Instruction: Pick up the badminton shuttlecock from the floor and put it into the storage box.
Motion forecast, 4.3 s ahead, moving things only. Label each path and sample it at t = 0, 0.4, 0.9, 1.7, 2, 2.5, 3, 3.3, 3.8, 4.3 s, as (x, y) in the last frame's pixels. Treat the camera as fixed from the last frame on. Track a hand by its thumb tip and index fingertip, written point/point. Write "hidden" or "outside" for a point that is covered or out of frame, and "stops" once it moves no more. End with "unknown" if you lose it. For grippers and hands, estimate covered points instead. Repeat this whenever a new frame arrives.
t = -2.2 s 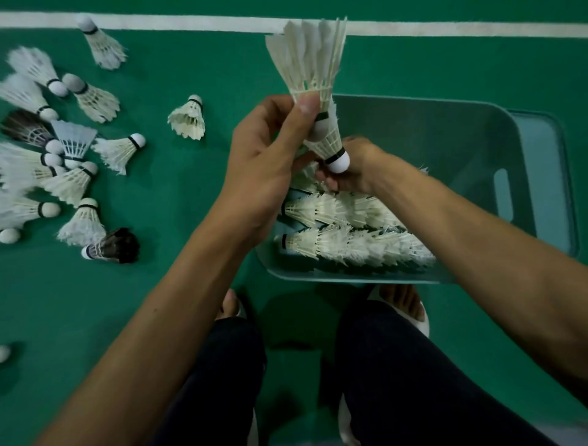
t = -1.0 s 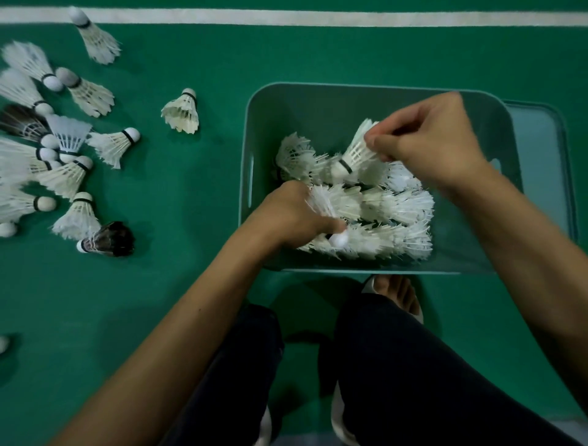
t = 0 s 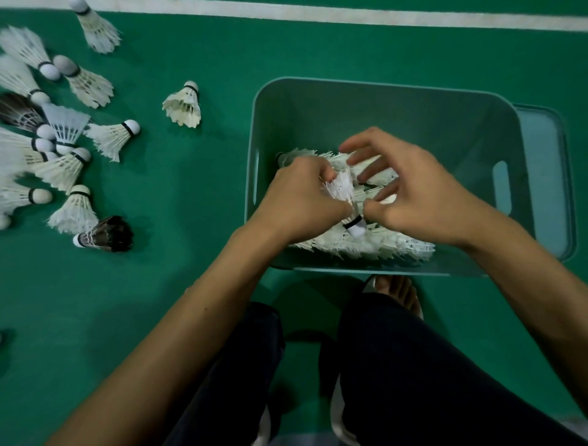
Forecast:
white feather shuttlecock: hidden hidden hidden (321, 143) (321, 147) (325, 158) hidden hidden hidden hidden
white feather shuttlecock: (345, 198) (356, 203) (334, 156) (341, 147) (337, 152) (345, 161) hidden hidden hidden hidden
white feather shuttlecock: (292, 158) hidden hidden (289, 140) (293, 143) (292, 155) stops
black feather shuttlecock: (106, 235) (106, 235) (106, 235) (106, 235) (106, 235) (106, 235) (106, 235) (106, 235) (107, 246) (150, 206)
white feather shuttlecock: (74, 211) (74, 211) (74, 211) (74, 211) (74, 211) (74, 211) (74, 211) (74, 211) (76, 215) (84, 162)
white feather shuttlecock: (64, 170) (64, 170) (64, 170) (64, 170) (64, 170) (64, 170) (64, 170) (64, 170) (64, 170) (73, 160)
left hand: (354, 207)/(336, 193) (333, 191)/(317, 161) (305, 177)/(296, 157) (315, 169)/(307, 119) (318, 187)/(304, 119) (307, 178)/(317, 113) (151, 170)/(159, 160) (22, 255)/(23, 244) (90, 218)/(60, 236) (91, 164)/(87, 171)
right hand: (360, 207)/(341, 157) (365, 208)/(377, 205) (335, 152)/(344, 155) (353, 151)/(355, 145) (348, 149)/(351, 148) (377, 127)/(381, 147) (158, 123)/(156, 137) (86, 283)/(88, 270) (88, 236)/(100, 243) (132, 200)/(138, 192)

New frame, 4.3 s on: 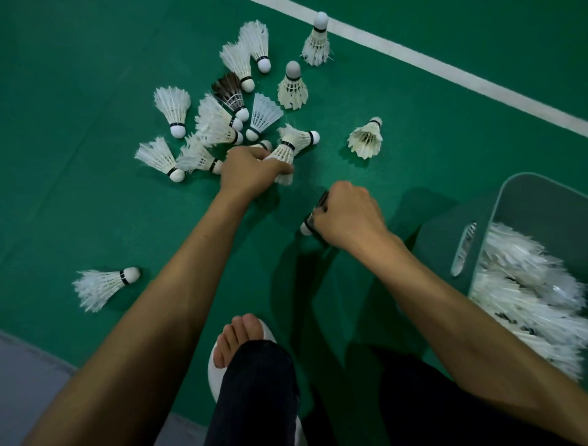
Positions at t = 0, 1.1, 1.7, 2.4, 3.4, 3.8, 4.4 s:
black feather shuttlecock: (315, 219) outside (529, 266) hidden outside stops
white feather shuttlecock: (282, 160) outside (554, 244) outside outside stops
white feather shuttlecock: (258, 149) (565, 266) (512, 259) (576, 262) (539, 292) (555, 332) (568, 270)
left hand: (294, 166)/(282, 169) outside (576, 255)/(546, 259) outside (555, 306)/(572, 282) outside (493, 268)/(484, 237)
right hand: (318, 213)/(330, 210) outside (541, 274)/(539, 261) outside outside outside outside

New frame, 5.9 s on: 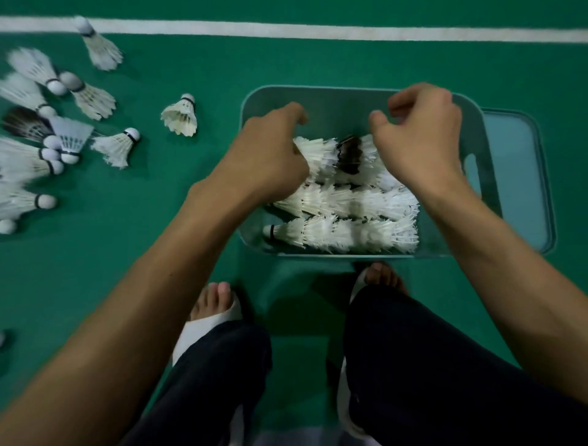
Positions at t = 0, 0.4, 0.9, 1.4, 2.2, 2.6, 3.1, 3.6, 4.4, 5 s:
white feather shuttlecock: (116, 147) (116, 147) (128, 146) (101, 127) (350, 150) (335, 194) (330, 192) (322, 158) (351, 161) (315, 187)
bluish-white plastic shuttlecock: (72, 138) (72, 138) (64, 132) (68, 122) (324, 113) (321, 170) (315, 172) (303, 158) (306, 175) (304, 184)
cream feather shuttlecock: (180, 116) (180, 116) (150, 87) (107, 46) (441, 135) (409, 144) (398, 151) (392, 145) stops
black feather shuttlecock: (29, 126) (29, 126) (29, 126) (31, 113) (48, 112) (56, 112) stops
left hand: (290, 153)/(304, 118) (121, 166)/(127, 144) (132, 155)/(100, 145) (101, 132)/(94, 146) (360, 169)/(338, 148) (344, 214)/(316, 207) (348, 200)/(315, 182) (325, 165)/(325, 192) (286, 201)/(289, 133) (285, 196)/(292, 179)
right hand: (378, 109)/(391, 108) (186, 82)/(182, 77) (168, 133)/(165, 121) (82, 73)/(120, 57) (456, 115)/(461, 133) (426, 150)/(422, 160) (416, 124)/(411, 141) (316, 194)/(331, 145) (353, 161)/(362, 163) (301, 188)/(312, 194)

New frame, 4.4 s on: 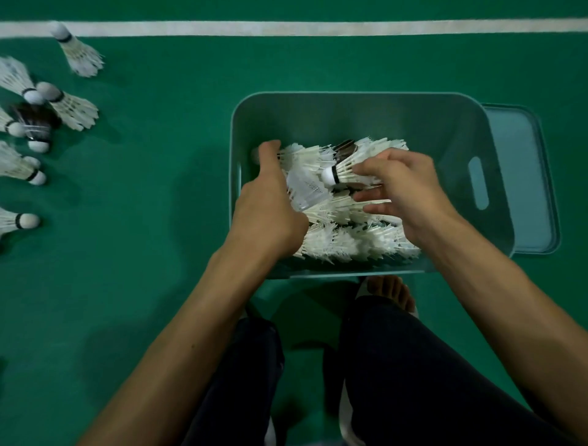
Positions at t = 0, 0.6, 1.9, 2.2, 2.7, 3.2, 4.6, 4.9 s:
white feather shuttlecock: (352, 169) (314, 197) hidden hidden hidden hidden hidden hidden
white feather shuttlecock: outside outside outside outside outside outside (339, 165) (352, 169)
white feather shuttlecock: (13, 221) (13, 221) (13, 221) (13, 221) (6, 225) (43, 172) (330, 195) (321, 209)
white feather shuttlecock: outside outside outside outside outside outside (317, 112) (329, 123)
left hand: (285, 216)/(286, 144) (284, 208)/(291, 190) (235, 183)/(230, 166) (108, 251)/(113, 247) outside outside (351, 137)/(345, 134) (358, 138)/(350, 145)
right hand: (354, 170)/(364, 172) (301, 199)/(312, 205) (242, 120)/(239, 126) (90, 190)/(97, 181) outside outside (346, 185)/(351, 182) (343, 188)/(335, 189)

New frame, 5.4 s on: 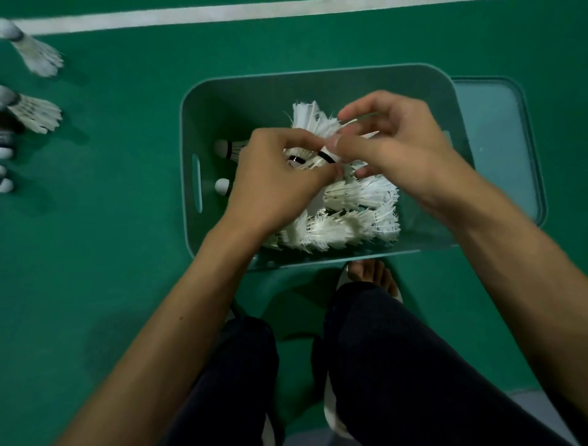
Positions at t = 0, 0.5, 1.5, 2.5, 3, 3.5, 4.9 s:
white feather shuttlecock: (318, 168) (320, 152) hidden hidden hidden hidden hidden
white feather shuttlecock: (309, 129) (278, 111) (336, 149) (323, 178) (312, 187) (311, 187) hidden
left hand: (347, 165)/(341, 157) (329, 117)/(315, 116) (322, 187)/(315, 182) (261, 184)/(271, 165) (247, 180)/(254, 166) (239, 180)/(247, 169) outside
right hand: (326, 143)/(339, 126) (336, 149)/(333, 157) (318, 168)/(341, 171) (338, 179)/(338, 173) (322, 177)/(327, 173) (330, 159)/(345, 167) (17, 130)/(12, 95)

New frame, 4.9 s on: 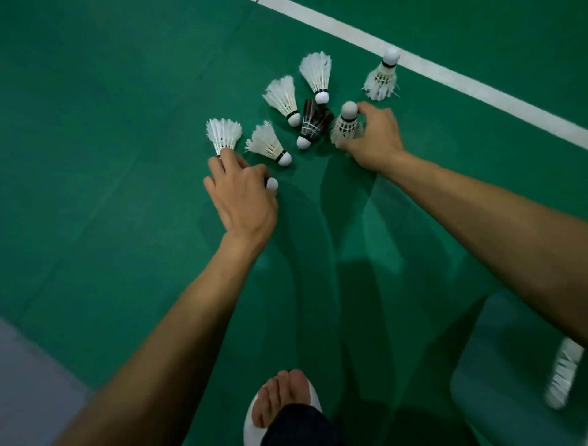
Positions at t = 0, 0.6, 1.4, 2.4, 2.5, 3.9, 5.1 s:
white feather shuttlecock: (266, 184) (288, 193) outside outside outside outside outside
white feather shuttlecock: (268, 144) (297, 165) outside outside outside outside outside
grey-tipped feather shuttlecock: (346, 126) (376, 137) outside outside outside outside outside
left hand: (268, 187)/(263, 181) (311, 167)/(296, 162) outside outside outside outside outside
right hand: (337, 141)/(352, 109) (367, 146)/(384, 136) outside outside outside outside outside

